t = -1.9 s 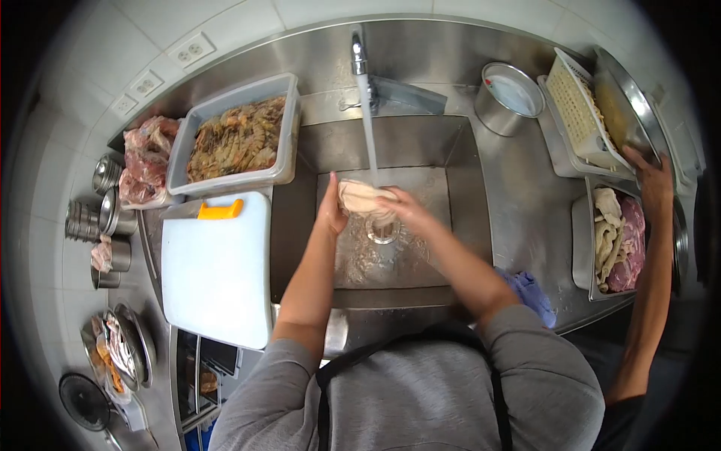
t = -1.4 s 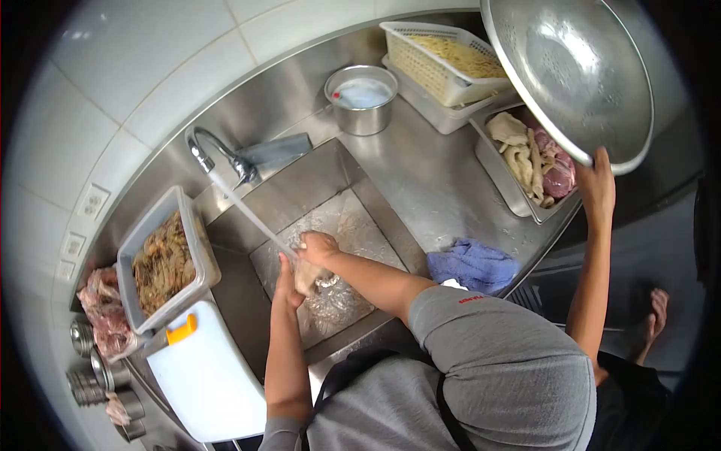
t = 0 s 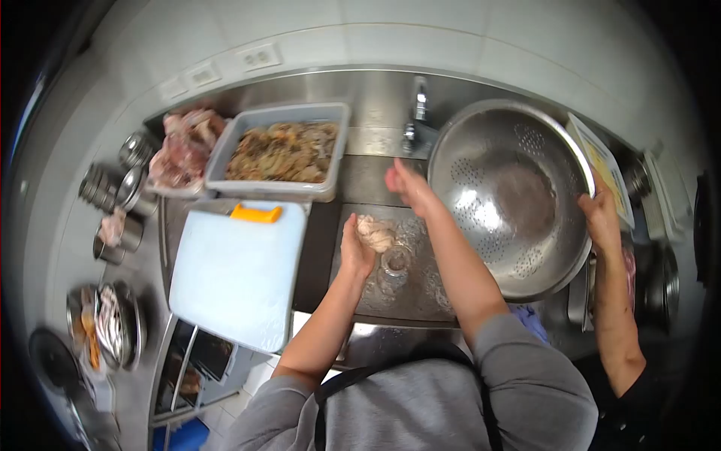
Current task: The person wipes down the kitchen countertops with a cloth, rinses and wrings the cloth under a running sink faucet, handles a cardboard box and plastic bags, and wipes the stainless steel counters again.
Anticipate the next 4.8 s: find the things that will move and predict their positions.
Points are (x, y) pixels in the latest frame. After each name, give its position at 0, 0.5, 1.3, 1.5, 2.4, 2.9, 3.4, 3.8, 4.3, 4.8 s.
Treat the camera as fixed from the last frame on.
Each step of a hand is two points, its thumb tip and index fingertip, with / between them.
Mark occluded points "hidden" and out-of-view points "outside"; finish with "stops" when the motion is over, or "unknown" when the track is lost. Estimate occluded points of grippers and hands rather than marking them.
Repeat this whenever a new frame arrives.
beige cleaning cloth: (375, 233) (350, 259) (336, 236) (330, 238) outside outside outside hidden hidden hidden
left hand: (357, 216)/(375, 217) (336, 238)/(347, 235) (336, 235)/(339, 240) (328, 238)/(331, 243) outside outside outside unknown
right hand: (398, 160)/(390, 173) (346, 244)/(348, 245) (329, 280)/(331, 278) (321, 284)/(324, 282) outside outside outside unknown

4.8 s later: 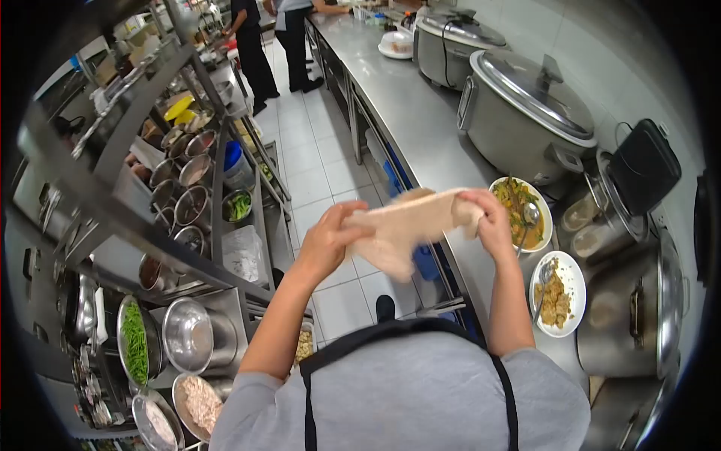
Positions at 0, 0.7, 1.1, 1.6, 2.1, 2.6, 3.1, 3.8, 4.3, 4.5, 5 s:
beige cleaning cloth: (408, 225) (444, 143) (459, 116) (440, 108) (449, 172) (436, 111) hidden hidden (434, 98) (415, 89) (424, 95)
left hand: (353, 232)/(375, 230) (317, 146)/(320, 141) (342, 106)/(346, 105) (366, 87)/(370, 89) (370, 69)/(374, 70) (374, 67)/(380, 62) stops
right hand: (478, 214)/(461, 195) (423, 134)/(445, 135) (453, 108)/(466, 105) (431, 89)/(443, 88) (437, 146)/(448, 160) (418, 97)/(433, 100) (484, 107)/(496, 105) (497, 109)/(507, 111) (422, 89)/(430, 88) (422, 77)/(426, 79) (409, 85)/(417, 86)

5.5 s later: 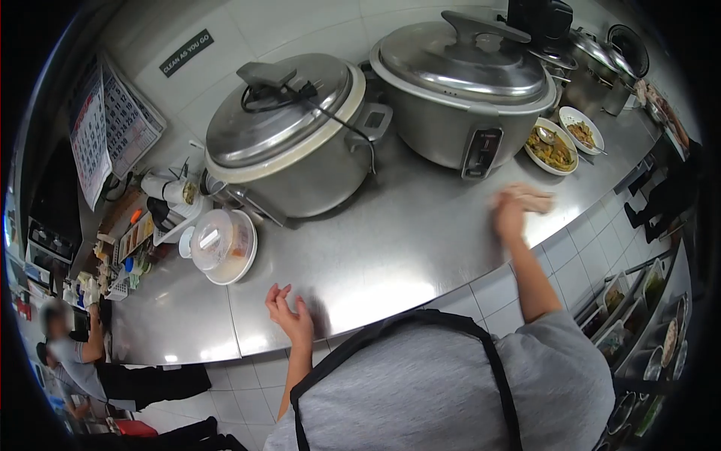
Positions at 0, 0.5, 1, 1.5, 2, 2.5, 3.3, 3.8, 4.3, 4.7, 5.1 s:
beige cleaning cloth: (527, 201) (319, 276) (305, 259) (317, 246) stops
clear plastic bag: hidden hidden (404, 188) (478, 237) (603, 270) (614, 226) (656, 212) (655, 181) (666, 138) (654, 141) (654, 214)
left hand: (298, 297)/(289, 289) (348, 296)/(341, 281) (297, 251)/(284, 237) (413, 238)/(428, 224) (591, 272)/(608, 268) (610, 221)/(609, 216) (654, 213)/(658, 205) (650, 184)/(648, 181) (668, 143)/(663, 133) (661, 152)/(652, 129) (654, 220)/(650, 217)
right hand: (496, 205)/(499, 201) (383, 142)/(386, 128) (409, 227)/(406, 224) (513, 282)/(517, 262) (596, 276)/(601, 264) (619, 244)/(626, 226) (658, 218)/(660, 214) (662, 184)/(661, 172) (668, 144)/(668, 133) (652, 144)/(650, 131) (653, 202)/(652, 196)

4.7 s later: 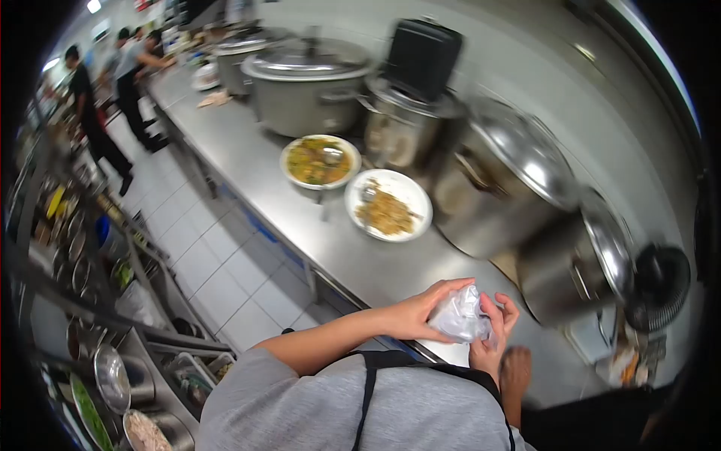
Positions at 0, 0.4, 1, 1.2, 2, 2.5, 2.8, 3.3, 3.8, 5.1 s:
beige cleaning cloth: (214, 99) (214, 99) (214, 99) (214, 99) (206, 99) (170, 87) stops
clear plastic bag: (463, 316) (196, 191) (158, 129) (143, 139) (128, 127) (122, 115) (118, 103) (107, 104) (100, 107) (102, 78)
left hand: (445, 342)/(469, 279) (191, 191)/(187, 169) (133, 152)/(137, 154) (124, 158)/(124, 156) (114, 133)/(115, 132) (113, 119)/(114, 118) (117, 102)/(118, 100) (104, 104)/(103, 104) (98, 102)/(97, 102) (104, 84)/(100, 82)
right hand: (467, 328)/(481, 298) (212, 190)/(208, 167) (185, 96)/(177, 105) (162, 113)/(163, 118) (187, 111)/(191, 102) (152, 95)/(159, 84) (122, 105)/(125, 98) (112, 104)/(111, 104) (106, 106)/(105, 106) (103, 82)/(103, 80)

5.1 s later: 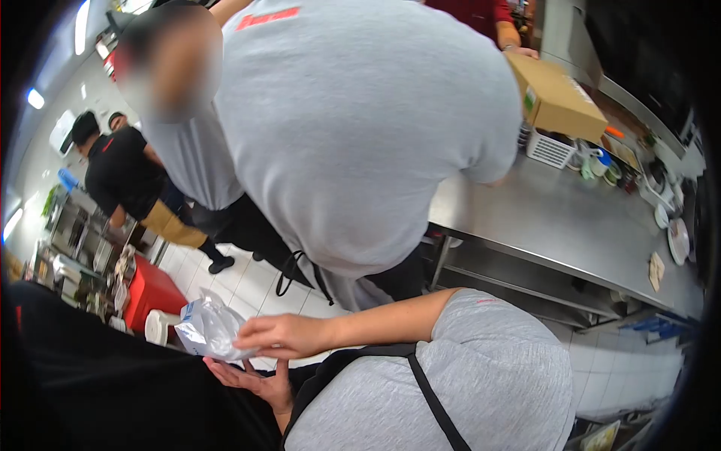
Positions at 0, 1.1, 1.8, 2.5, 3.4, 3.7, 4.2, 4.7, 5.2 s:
clear plastic bag: (213, 329) (411, 320) (471, 310) (550, 348) (518, 310) (544, 302) (550, 361) (450, 385) (491, 378)
flat cardboard box with handwritten label: (557, 97) (550, 172) (599, 260) (603, 356) (567, 289) (567, 289) (567, 289) hidden hidden
left hand: (281, 356)/(219, 357) (418, 339)/(410, 331) (462, 323)/(469, 306) (561, 340)/(567, 313) (526, 294)/(521, 297) (548, 293)/(544, 298) (556, 348)/(558, 338) (440, 391)/(427, 382) (496, 382)/(487, 374)
right hand: (263, 354)/(237, 344) (553, 197)/(544, 205) (610, 292)/(597, 288) (609, 373)/(597, 368) (579, 313)/(571, 314) (538, 357)/(531, 358) (579, 330)/(574, 330) (559, 298)/(552, 302) (549, 288)/(549, 294)

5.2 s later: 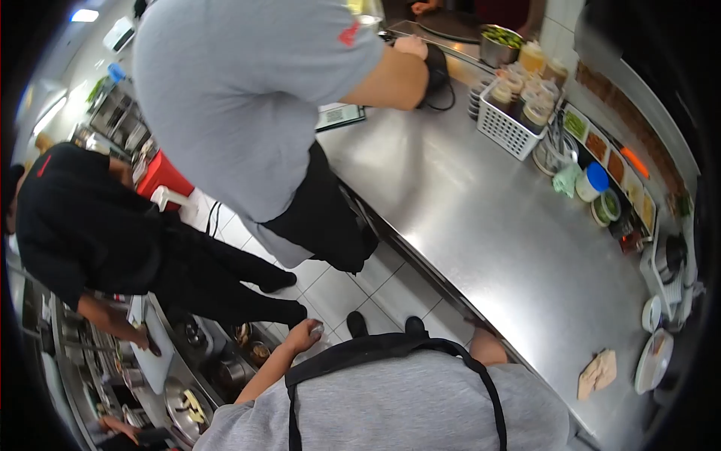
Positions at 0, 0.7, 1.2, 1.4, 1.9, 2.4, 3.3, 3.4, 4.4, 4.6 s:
clear plastic bag: (317, 331) (206, 264) (158, 155) (161, 147) (180, 135) (150, 159) (146, 159) (145, 160) (148, 128) (147, 131)
left hand: (317, 338)/(318, 325) (175, 278)/(161, 258) (142, 180)/(132, 180) (147, 165)/(140, 172) (162, 166)/(160, 170) (145, 175)/(144, 176) (141, 156)/(140, 160) (142, 158)/(140, 160) (146, 132)/(145, 135) (147, 133)/(146, 134)
right hand: (468, 297)/(471, 305) (208, 264)/(202, 251) (155, 155)/(160, 146) (158, 145)/(164, 136) (176, 134)/(182, 127) (147, 157)/(151, 151) (145, 157)/(145, 155) (145, 159)/(145, 158) (147, 129)/(147, 128) (146, 130)/(144, 129)

